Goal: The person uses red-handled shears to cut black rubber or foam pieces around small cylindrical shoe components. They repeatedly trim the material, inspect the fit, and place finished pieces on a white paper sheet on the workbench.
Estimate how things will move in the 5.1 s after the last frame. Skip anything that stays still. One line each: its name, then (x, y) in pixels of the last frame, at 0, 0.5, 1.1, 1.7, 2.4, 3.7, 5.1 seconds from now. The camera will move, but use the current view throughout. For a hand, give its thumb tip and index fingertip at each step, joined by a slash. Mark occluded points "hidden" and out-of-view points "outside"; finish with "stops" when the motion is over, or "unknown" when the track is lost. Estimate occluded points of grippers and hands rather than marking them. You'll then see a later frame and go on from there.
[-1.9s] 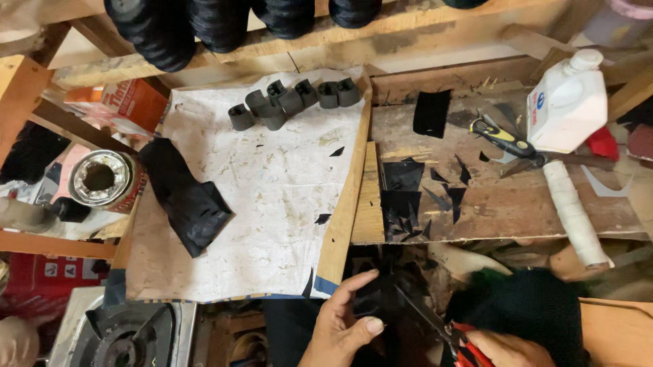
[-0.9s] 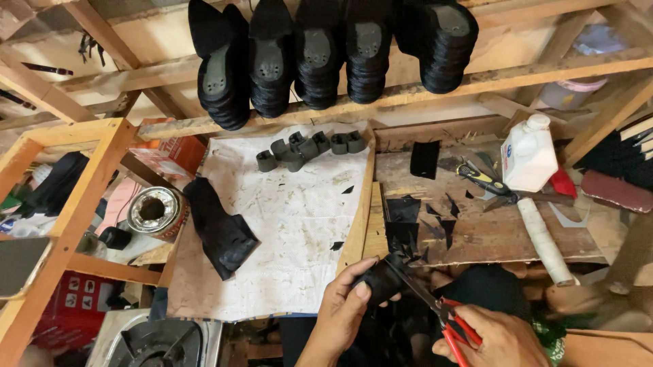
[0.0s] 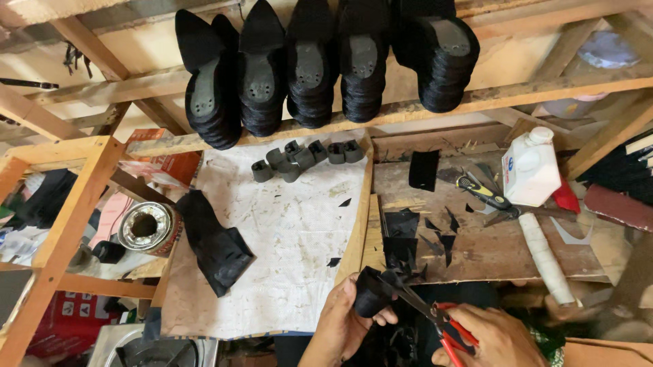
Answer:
red-handled shears: (440, 319) (443, 327) (447, 278) (442, 231) (451, 227) (454, 228) (466, 220)
heel block wrapped in black fabric: (372, 293) (393, 316) (382, 247) (402, 206) (393, 209) (434, 224) (423, 215)
left hand: (345, 278)/(381, 285) (377, 312)/(394, 304) (358, 242)/(382, 235) (379, 196)/(408, 199) (370, 199)/(401, 202) (429, 213)/(432, 207) (414, 212)/(419, 211)
right hand: (437, 352)/(440, 305) (449, 362)/(452, 319) (452, 310)/(452, 279) (448, 260)/(447, 230) (451, 249)/(452, 226) (452, 252)/(456, 221) (463, 248)/(468, 218)

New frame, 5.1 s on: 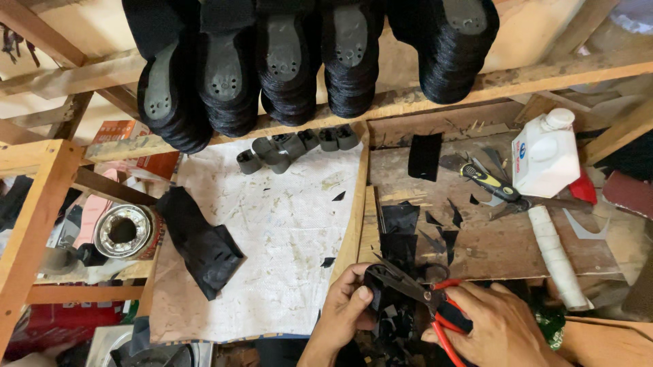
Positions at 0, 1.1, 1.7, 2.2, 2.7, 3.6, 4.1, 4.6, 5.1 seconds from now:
red-handled shears: (433, 301) (428, 313) (442, 258) (448, 245) stops
heel block wrapped in black fabric: (381, 285) (371, 294) (350, 308) (391, 291) (395, 299) (401, 307) (399, 314) (400, 313) (410, 318)
left hand: (367, 288)/(378, 275) (383, 305)/(369, 273) (315, 287)/(351, 276) (365, 290)/(386, 259) (367, 289)/(388, 262) (386, 302)/(398, 271) (402, 344)/(379, 271) (406, 339)/(394, 291) (417, 350)/(405, 297)
right hand: (429, 333)/(438, 289) (427, 353)/(439, 310) (443, 278)/(466, 259) (413, 300)/(397, 284) (412, 311)/(394, 290) (390, 333)/(395, 284) (393, 327)/(401, 284) (422, 299)/(398, 305) (421, 317)/(407, 284)

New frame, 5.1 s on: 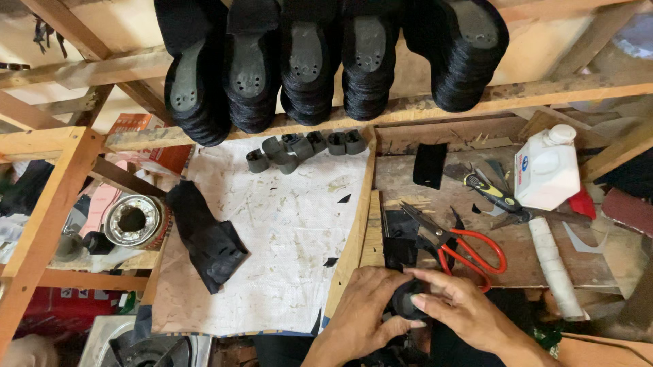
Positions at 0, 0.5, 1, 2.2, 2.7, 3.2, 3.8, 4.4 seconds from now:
heel block wrapped in black fabric: (410, 300) (411, 298) (405, 286) (402, 278) (402, 291) (403, 292) (402, 290) (407, 283)
left hand: (417, 327)/(407, 278) (398, 291)/(402, 291) (389, 274)/(401, 269) (400, 289)/(392, 247) (413, 317)/(386, 256) (407, 315)/(391, 259) (379, 281)/(402, 266) (405, 291)/(403, 263)
right hand: (420, 301)/(407, 271) (416, 305)/(406, 279) (414, 292)/(412, 270) (411, 292)/(416, 269) (419, 288)/(415, 280) (420, 287)/(416, 280) (420, 293)/(413, 278) (425, 280)/(414, 272)

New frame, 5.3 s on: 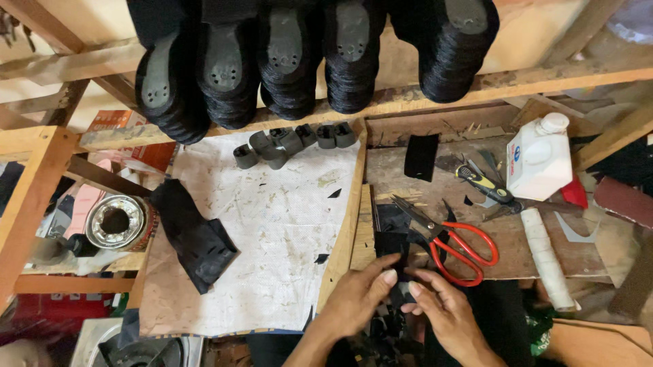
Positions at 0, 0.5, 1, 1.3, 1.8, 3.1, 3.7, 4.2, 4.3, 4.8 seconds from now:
heel block wrapped in black fabric: (402, 279) (581, 355) hidden hidden hidden hidden hidden hidden hidden hidden
long strip of black fabric: (194, 236) (194, 236) (194, 236) (194, 236) (209, 203) (377, 205) (353, 241) (337, 247) (337, 248) (359, 270)
left hand: (389, 273)/(392, 258) (345, 200)/(343, 194) (332, 207)/(335, 198) (309, 197)/(314, 191) (220, 225)/(213, 219) (225, 233)/(229, 214) (325, 214)/(357, 206) (295, 191)/(310, 183) (296, 187)/(310, 181) (337, 218)/(347, 213)
right hand: (417, 288)/(409, 274) (576, 352)/(581, 342) (552, 357)/(574, 354) (464, 275)/(477, 267) (424, 281)/(426, 271) (408, 181)/(403, 180) (369, 262)/(367, 236) (423, 331)/(425, 320) (431, 336)/(433, 325) (470, 308)/(471, 293)

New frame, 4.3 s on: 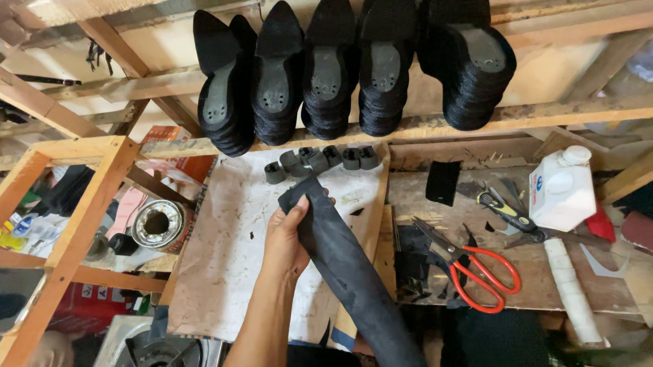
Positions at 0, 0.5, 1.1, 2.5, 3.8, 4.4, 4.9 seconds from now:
red-handled shears: (459, 257) (459, 257) (457, 255) (507, 301) (480, 355) outside (486, 365)
long strip of black fabric: (345, 267) (365, 290) (374, 290) (447, 324) (415, 336) (372, 297) (407, 322)
left hand: (305, 199)/(318, 195) (342, 231)/(352, 228) (371, 278)/(379, 280) (399, 332)/(410, 345) (396, 286)/(422, 277) (351, 248)/(368, 250) (403, 302)/(409, 321)
right hand: (436, 366)/(439, 355) (476, 339)/(479, 322) (469, 284)/(480, 259) (460, 333)/(478, 303) outside/(465, 345) outside/(466, 364) outside

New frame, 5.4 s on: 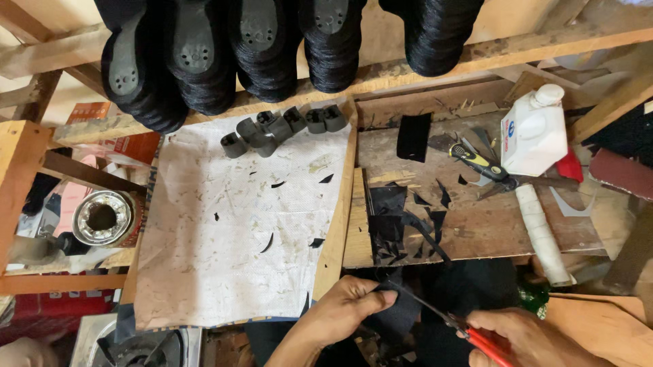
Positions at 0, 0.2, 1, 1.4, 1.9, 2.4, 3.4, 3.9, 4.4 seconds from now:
red-handled shears: (461, 328) (462, 327) (457, 330) (451, 318) (448, 299) (446, 283) (446, 204) stops
long strip of black fabric: (393, 308) (392, 306) (395, 315) (398, 317) (401, 302) (402, 296) (403, 253) (405, 248) (413, 210)
left hand: (391, 297)/(398, 312) (390, 295)/(394, 309) (391, 303)/(379, 320) (396, 304)/(383, 322) (396, 288)/(377, 304) (401, 281)/(376, 297) (376, 201)/(389, 198) (378, 202)/(387, 199) (385, 166)/(390, 173)
right hand: (470, 352)/(486, 355) (467, 355)/(482, 353) (466, 356)/(456, 346) (455, 353)/(459, 345) (457, 334)/(456, 330) (446, 309)/(450, 307) (406, 288)/(399, 275) (450, 278)/(456, 254) (423, 211)/(428, 216)

